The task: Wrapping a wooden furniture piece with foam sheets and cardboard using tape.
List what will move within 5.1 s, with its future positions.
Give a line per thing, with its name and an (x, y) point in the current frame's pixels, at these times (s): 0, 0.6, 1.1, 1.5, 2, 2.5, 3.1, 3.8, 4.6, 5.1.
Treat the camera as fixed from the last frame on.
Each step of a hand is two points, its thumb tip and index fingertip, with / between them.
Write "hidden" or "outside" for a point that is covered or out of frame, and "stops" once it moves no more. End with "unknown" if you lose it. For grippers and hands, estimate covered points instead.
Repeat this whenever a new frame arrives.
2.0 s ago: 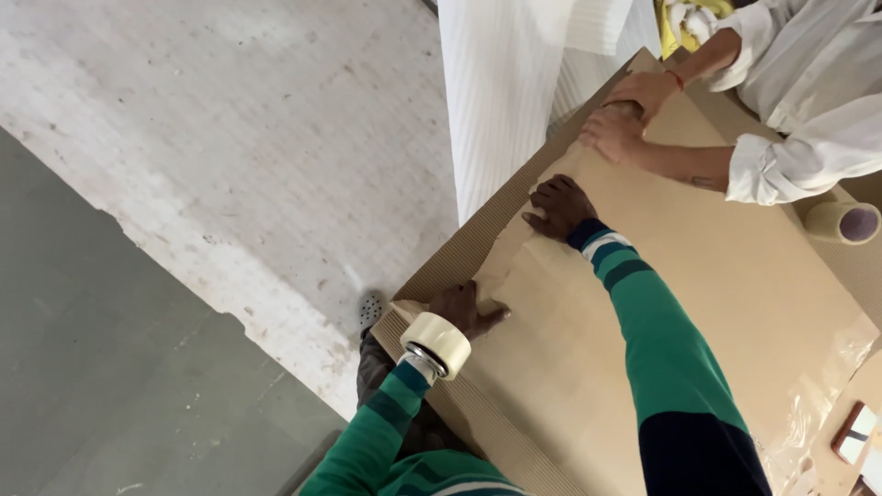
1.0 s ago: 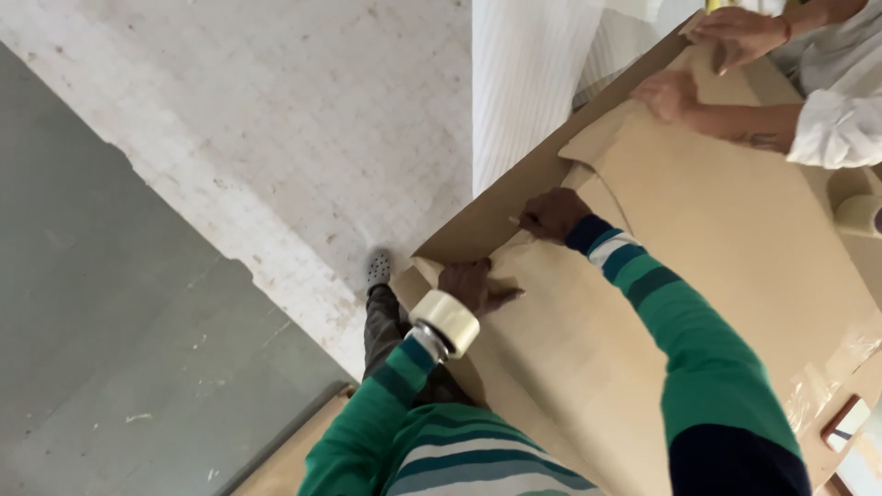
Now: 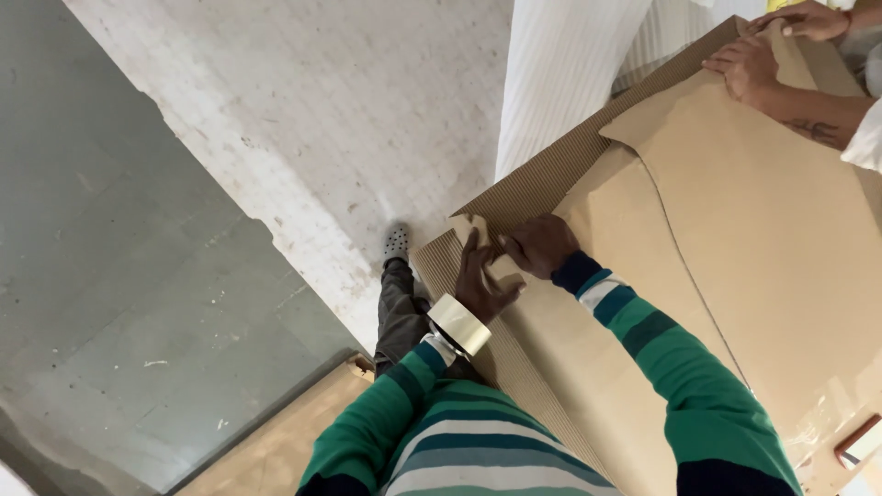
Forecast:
roll of clear packing tape: (458, 325) (448, 308) (449, 278) (455, 270) (445, 280) (461, 292) (493, 299) (494, 303) (488, 308) (516, 299)
cardboard-wrapped furniture panel: (696, 269) (684, 255) (692, 255) (692, 265) (692, 301) (705, 336) (720, 341) (715, 351) (693, 353) (703, 348)
left hand: (523, 289)/(491, 244) (511, 286)/(481, 225) (500, 240)/(491, 217) (507, 237)/(503, 226) (484, 209)/(517, 235) (508, 224)/(542, 248) (551, 233)/(581, 254) (559, 227)/(579, 249) (589, 267)/(587, 243) (621, 305)/(613, 238)
right hand: (503, 240)/(519, 249) (498, 239)/(501, 231) (503, 237)/(518, 242) (504, 242)/(518, 247) (499, 269)/(510, 270) (540, 291)/(545, 289) (546, 310)/(550, 305) (612, 239)/(611, 220) (626, 246)/(629, 243) (617, 237)/(614, 231)

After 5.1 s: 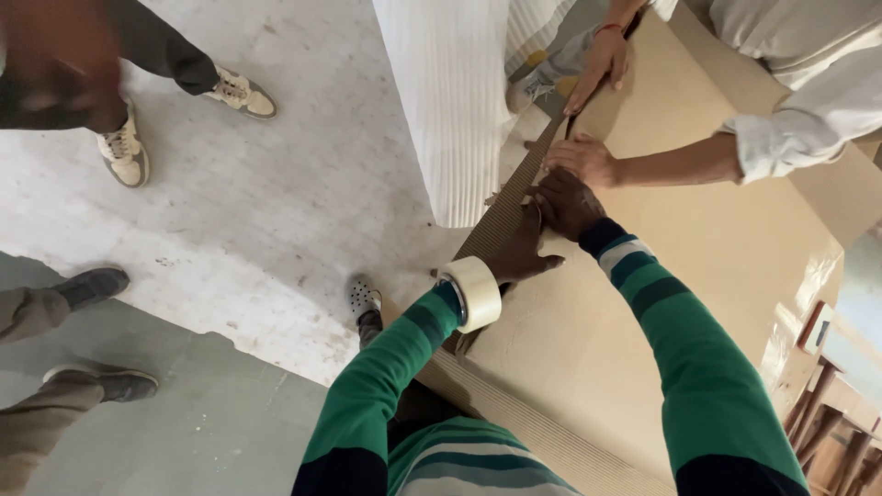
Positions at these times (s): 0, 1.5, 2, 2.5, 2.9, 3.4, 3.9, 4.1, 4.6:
roll of clear packing tape: (471, 293) (442, 261) (406, 239) (387, 253) (392, 277) (367, 317) (379, 311) (374, 309) (317, 302)
cardboard-wrapped furniture panel: (653, 273) (641, 256) (626, 256) (617, 262) (643, 260) (600, 249) (597, 232) (590, 229) (564, 232)
left hand: (567, 261)/(538, 198) (530, 207)/(520, 200) (496, 189)/(494, 198) (475, 201)/(474, 199) (486, 247)/(475, 215) (423, 260)/(433, 261) (458, 261)/(460, 258) (485, 260)/(482, 250) (462, 253)/(456, 225)
right hand: (539, 198)/(535, 192) (710, 398)/(727, 404) (698, 428)/(689, 430) (695, 425)/(695, 426) (623, 355)/(646, 338) (476, 387)/(483, 338) (644, 391)/(677, 412) (670, 389)/(711, 405) (674, 384)/(669, 379)

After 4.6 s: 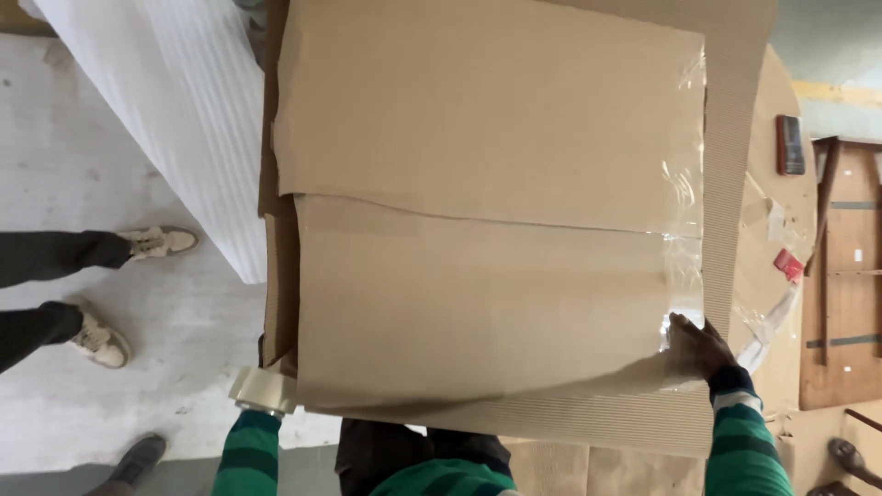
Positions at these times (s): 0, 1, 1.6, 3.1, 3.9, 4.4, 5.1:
roll of clear packing tape: (263, 391) (361, 332) (380, 353) (324, 267) (322, 245) (318, 250) (359, 271)
cardboard-wrapped furniture panel: (496, 214) (523, 190) (464, 193) (491, 263) stops
left hand: (392, 284)/(382, 255) (414, 271)/(367, 230) (417, 273)/(370, 243) (349, 239)/(334, 213) (289, 249)/(292, 249) (273, 257)/(265, 251) (313, 261)/(325, 274)
right hand: (677, 315)/(674, 309) (598, 257)/(625, 236) (370, 243)/(382, 237) (350, 279)/(333, 250) (344, 261)/(334, 233) (345, 261)/(335, 233) (368, 267)/(324, 241)

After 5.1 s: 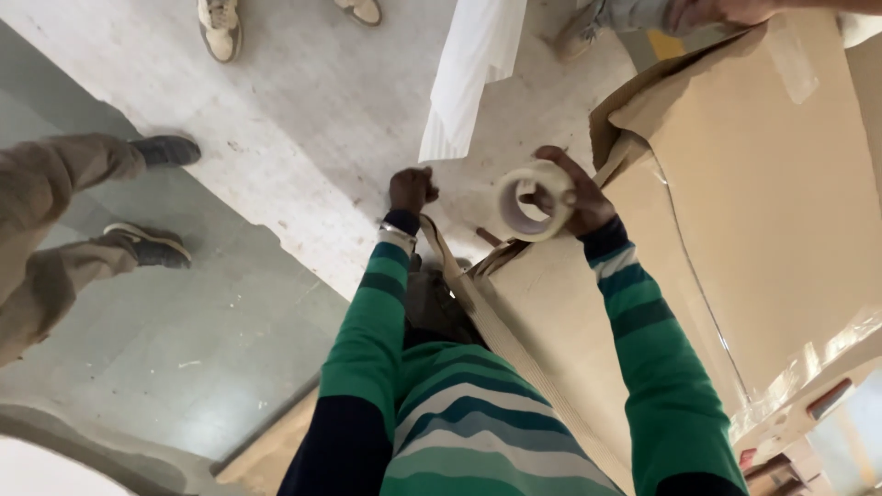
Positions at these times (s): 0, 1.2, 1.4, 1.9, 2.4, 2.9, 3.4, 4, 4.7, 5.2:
roll of clear packing tape: (535, 201) (516, 199) (517, 185) (590, 257) (589, 291) (599, 295) (606, 272) (608, 259) (653, 278) (643, 261)
left hand: (438, 173)/(435, 191) (471, 226)/(480, 236) (460, 222)/(470, 231) (518, 257)/(507, 202) (539, 215)/(551, 150) (544, 235)/(530, 208) (567, 268)/(586, 231) (596, 244)/(586, 250) (582, 276)/(602, 255) (587, 251)/(597, 230)
right hand: (549, 204)/(530, 158) (520, 171)/(509, 157) (522, 157)/(512, 144) (612, 219)/(594, 222) (598, 257)/(585, 266) (587, 257)/(586, 249) (584, 233)/(599, 232) (594, 248)/(589, 257) (663, 254)/(656, 253) (648, 248)/(643, 243)

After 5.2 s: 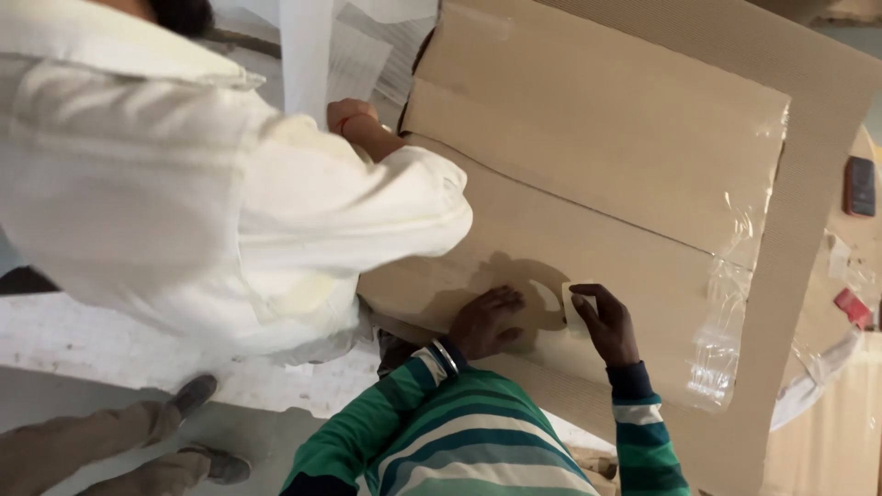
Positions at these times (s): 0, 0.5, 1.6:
roll of clear packing tape: (579, 310) (570, 301) (563, 301)
left hand: (524, 331)/(523, 301) (511, 315)/(511, 288) (492, 305)/(486, 285)

